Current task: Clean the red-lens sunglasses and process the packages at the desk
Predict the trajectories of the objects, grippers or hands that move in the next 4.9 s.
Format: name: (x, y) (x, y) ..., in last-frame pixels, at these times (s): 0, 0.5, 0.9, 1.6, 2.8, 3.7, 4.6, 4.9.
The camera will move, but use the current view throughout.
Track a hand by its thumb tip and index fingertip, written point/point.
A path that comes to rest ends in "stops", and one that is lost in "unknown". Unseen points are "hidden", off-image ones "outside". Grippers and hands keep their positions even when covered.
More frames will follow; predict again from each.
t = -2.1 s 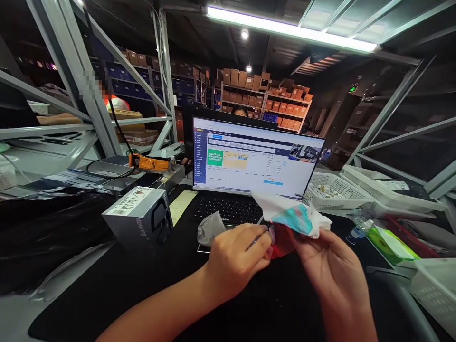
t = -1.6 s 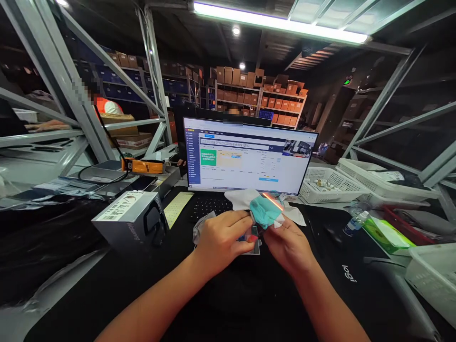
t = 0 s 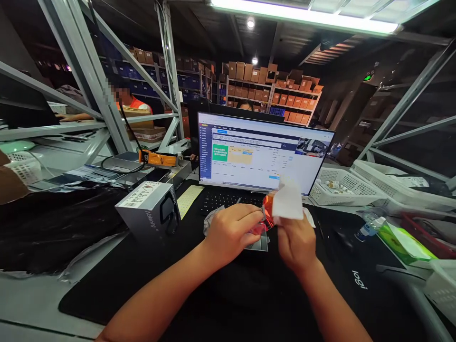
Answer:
red-lens sunglasses: (266, 213) (271, 216) (258, 205) (259, 201) (257, 244) (270, 241) (262, 210) (266, 216)
white tissue: (287, 201) (287, 197) (268, 213) (263, 221) (268, 251) (292, 247) (258, 225) (272, 229)
left hand: (261, 223)/(266, 219) (264, 225)/(268, 222) (254, 215)/(259, 213) (256, 219)/(259, 204) (250, 228)/(265, 202) (252, 229)/(261, 224) (246, 219)/(247, 222) (260, 225)/(262, 201)
right hand: (281, 228)/(265, 218) (282, 221)/(273, 199) (271, 241)/(258, 227) (261, 225)/(260, 220) (265, 248)/(289, 246) (287, 248)/(312, 243) (254, 230)/(269, 245) (272, 225)/(287, 249)

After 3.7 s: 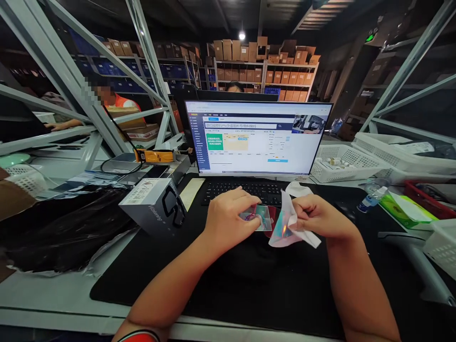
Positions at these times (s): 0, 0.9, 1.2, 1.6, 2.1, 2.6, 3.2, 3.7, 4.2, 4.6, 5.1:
red-lens sunglasses: (269, 220) (260, 192) (264, 197) (271, 204) (271, 201) (268, 194) (264, 200) (256, 201) (253, 197) (255, 201) (261, 199)
white tissue: (291, 223) (257, 207) (270, 209) (293, 199) (276, 206) (267, 202) (312, 182) (267, 199) (254, 191) (265, 190) (274, 210)
left hand: (251, 211)/(259, 206) (245, 203)/(246, 206) (260, 207)/(259, 184) (253, 213)/(270, 181) (256, 210)/(267, 181) (257, 207)/(258, 177) (247, 210)/(259, 183) (247, 212)/(262, 188) (246, 206)/(258, 184) (245, 207)/(260, 182) (244, 210)/(259, 177)
right hand: (286, 225)/(310, 218) (253, 211)/(269, 224) (270, 205)/(286, 225) (282, 192)/(302, 204) (268, 203)/(293, 216) (260, 209)/(279, 228) (311, 176)/(333, 167) (274, 204)/(263, 189) (266, 212)/(249, 199) (269, 214)/(252, 201) (271, 199)/(266, 188)

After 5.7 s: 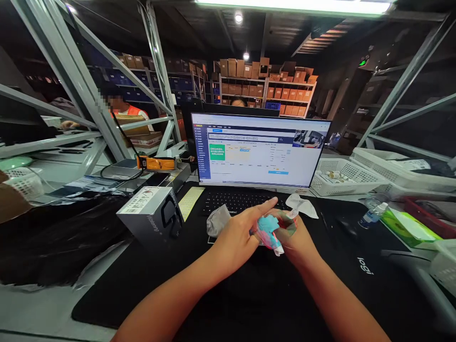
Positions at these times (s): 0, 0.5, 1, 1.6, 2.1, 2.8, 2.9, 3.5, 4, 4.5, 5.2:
red-lens sunglasses: (274, 227) (270, 222) (274, 228) (271, 227) (270, 227) (272, 230) (266, 225) (268, 239) (262, 243) (259, 224) (267, 203)
white tissue: (270, 234) (267, 232) (268, 234) (283, 230) (290, 229) (271, 235) (279, 235) (274, 222) (273, 244) (268, 220) (263, 227)
left hand: (253, 234)/(275, 199) (255, 228)/(269, 195) (259, 231)/(277, 204) (251, 229)/(273, 203) (252, 228)/(272, 201) (255, 231)/(276, 204) (249, 224)/(267, 199) (256, 230)/(268, 224) (252, 226)/(261, 225) (239, 211)/(247, 178) (254, 225)/(264, 210)
right hand: (261, 229)/(259, 227) (268, 237)/(265, 244) (259, 232)/(261, 227) (278, 225)/(266, 222) (280, 224)/(272, 220) (264, 231)/(263, 229) (271, 230)/(266, 229) (274, 224)/(274, 215) (274, 249)/(273, 244) (271, 226)/(277, 221) (256, 240)/(275, 228)

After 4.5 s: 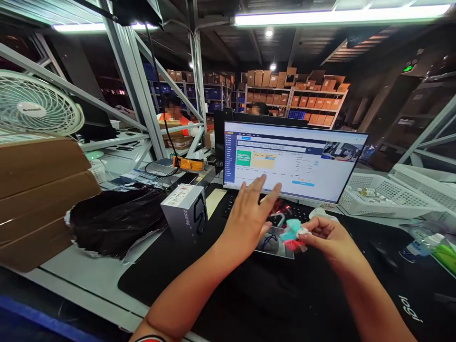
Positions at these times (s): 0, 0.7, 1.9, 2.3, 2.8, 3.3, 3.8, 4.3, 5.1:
red-lens sunglasses: (286, 233) (295, 213) (313, 229) (318, 232) (315, 228) (312, 235) (314, 238) (310, 234) (307, 229)
white tissue: (295, 231) (291, 237) (304, 238) (316, 250) (312, 229) (306, 241) (311, 249) (307, 236) (320, 221)
left hand: (265, 217)/(278, 186) (280, 234)/(292, 219) (284, 243)/(300, 232) (283, 243)/(301, 233) (289, 242)/(297, 238) (309, 249)/(298, 246) (313, 255)/(297, 250) (308, 251)/(295, 239) (295, 242)/(286, 241)
right hand: (299, 237)/(304, 233) (284, 248)/(303, 240) (302, 245)/(316, 240) (326, 246)/(315, 230) (320, 234)/(323, 233) (316, 247)/(306, 231) (310, 261)/(310, 238) (308, 241)/(308, 229) (315, 225)/(316, 214)

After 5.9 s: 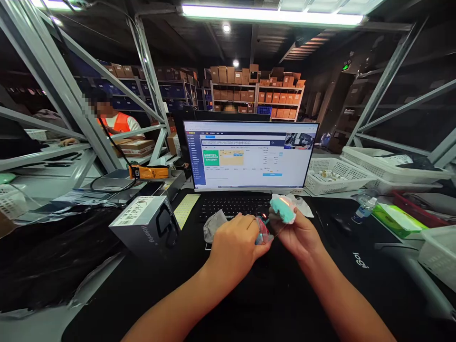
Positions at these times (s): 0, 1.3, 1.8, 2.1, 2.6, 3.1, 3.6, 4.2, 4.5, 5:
red-lens sunglasses: (274, 219) hidden (254, 205) (252, 205) (238, 190) (257, 194) (276, 213) (272, 207) (266, 203) (277, 212)
white tissue: hidden hidden hidden hidden (265, 205) (264, 223) (295, 203) (284, 210) (277, 207) (297, 201)
right hand: (277, 214)/(278, 206) (443, 202)/(451, 201) unknown

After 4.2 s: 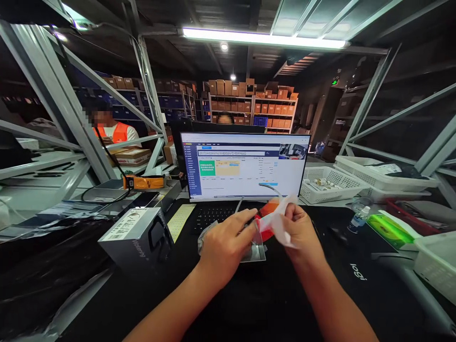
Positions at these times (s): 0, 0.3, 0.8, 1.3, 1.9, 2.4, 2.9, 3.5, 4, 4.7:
red-lens sunglasses: (267, 219) (261, 214) (272, 224) (260, 208) (258, 221) (251, 242) (262, 199) (258, 206) (261, 208) (264, 204)
white tissue: (279, 222) (272, 219) (291, 213) (258, 239) (337, 199) (278, 244) (272, 221) (269, 227) (263, 227) (262, 232)
left hand: (250, 230)/(260, 223) (247, 229)/(254, 220) (250, 230)/(260, 226) (244, 227)/(250, 223) (228, 232)/(242, 235) (229, 228)/(242, 222) (258, 236)/(262, 226) (264, 237)/(263, 250) (249, 230)/(255, 236) (255, 233)/(260, 238)
right hand: (272, 215)/(287, 223) (264, 219)/(277, 229) (285, 209)/(288, 212) (250, 232)/(264, 236) (321, 201)/(328, 193) (272, 252)/(269, 242) (263, 220)/(270, 213) (265, 226)/(268, 220) (256, 222)/(260, 220) (250, 227)/(255, 223)

